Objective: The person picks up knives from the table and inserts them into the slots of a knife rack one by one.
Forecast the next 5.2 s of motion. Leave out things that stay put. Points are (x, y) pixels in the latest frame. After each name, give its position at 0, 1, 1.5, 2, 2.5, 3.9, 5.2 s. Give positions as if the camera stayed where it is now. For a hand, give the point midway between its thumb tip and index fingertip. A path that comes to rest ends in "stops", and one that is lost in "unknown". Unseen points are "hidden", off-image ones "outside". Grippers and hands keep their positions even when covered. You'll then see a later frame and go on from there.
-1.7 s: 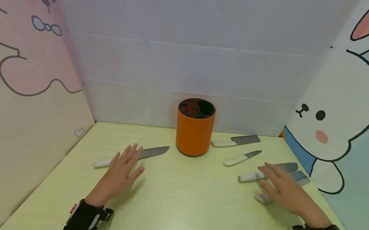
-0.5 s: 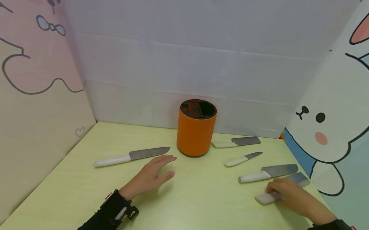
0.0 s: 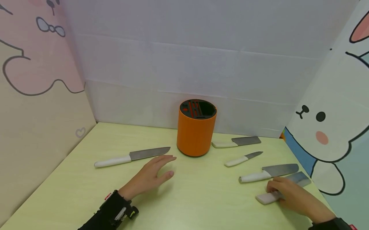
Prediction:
white-handled cleaver: (283, 190) (282, 187) (261, 177) (243, 160) (222, 148) (209, 147) (208, 146)
left hand: (173, 166) (172, 164) (173, 163) (173, 159) (173, 157) (195, 131) (215, 123)
right hand: (271, 197) (271, 185) (251, 173) (238, 155) (222, 138) (209, 137) (207, 137)

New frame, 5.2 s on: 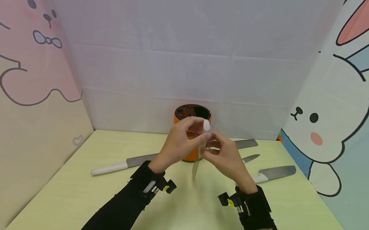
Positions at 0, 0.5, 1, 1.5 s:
white-handled cleaver: (201, 153) (203, 149) (201, 134) (204, 116)
left hand: (208, 130) (208, 122) (206, 101) (210, 78)
right hand: (201, 144) (205, 141) (217, 144) (225, 151)

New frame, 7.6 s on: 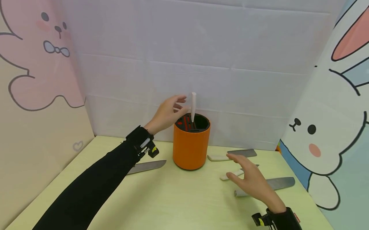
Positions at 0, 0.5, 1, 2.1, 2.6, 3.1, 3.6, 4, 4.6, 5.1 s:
santoku knife with thick white handle: (267, 185) (267, 185) (267, 185) (267, 185) (264, 186) (264, 186) (261, 185) (259, 183) (248, 176) (240, 169)
left hand: (186, 103) (167, 138) (162, 167) (161, 174) unknown
right hand: (226, 164) (242, 168) (249, 175) (253, 189) (253, 191) (253, 190) (250, 189) (247, 183) (239, 175) (233, 164)

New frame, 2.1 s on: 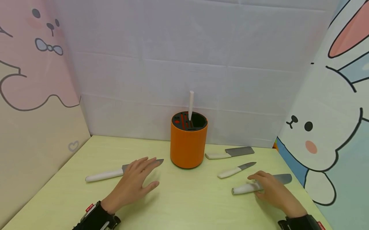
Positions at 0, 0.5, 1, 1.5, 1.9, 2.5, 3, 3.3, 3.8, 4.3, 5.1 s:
santoku knife with thick white handle: (262, 184) (262, 184) (261, 184) (259, 183) (256, 180) (245, 174) (237, 167) (234, 165) (226, 161) (215, 158) (201, 162)
right hand: (251, 186) (251, 189) (250, 188) (248, 186) (245, 181) (236, 173) (231, 162) (229, 158) (224, 154) (216, 151) (205, 152)

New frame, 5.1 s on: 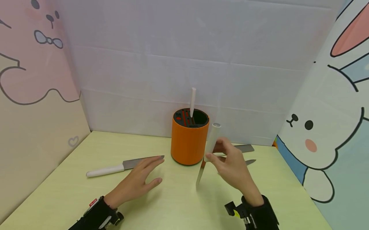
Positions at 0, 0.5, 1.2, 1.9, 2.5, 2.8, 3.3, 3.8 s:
left hand: (162, 170) (163, 170) (182, 148) (208, 133) (213, 132) (212, 133) (214, 134) (215, 129)

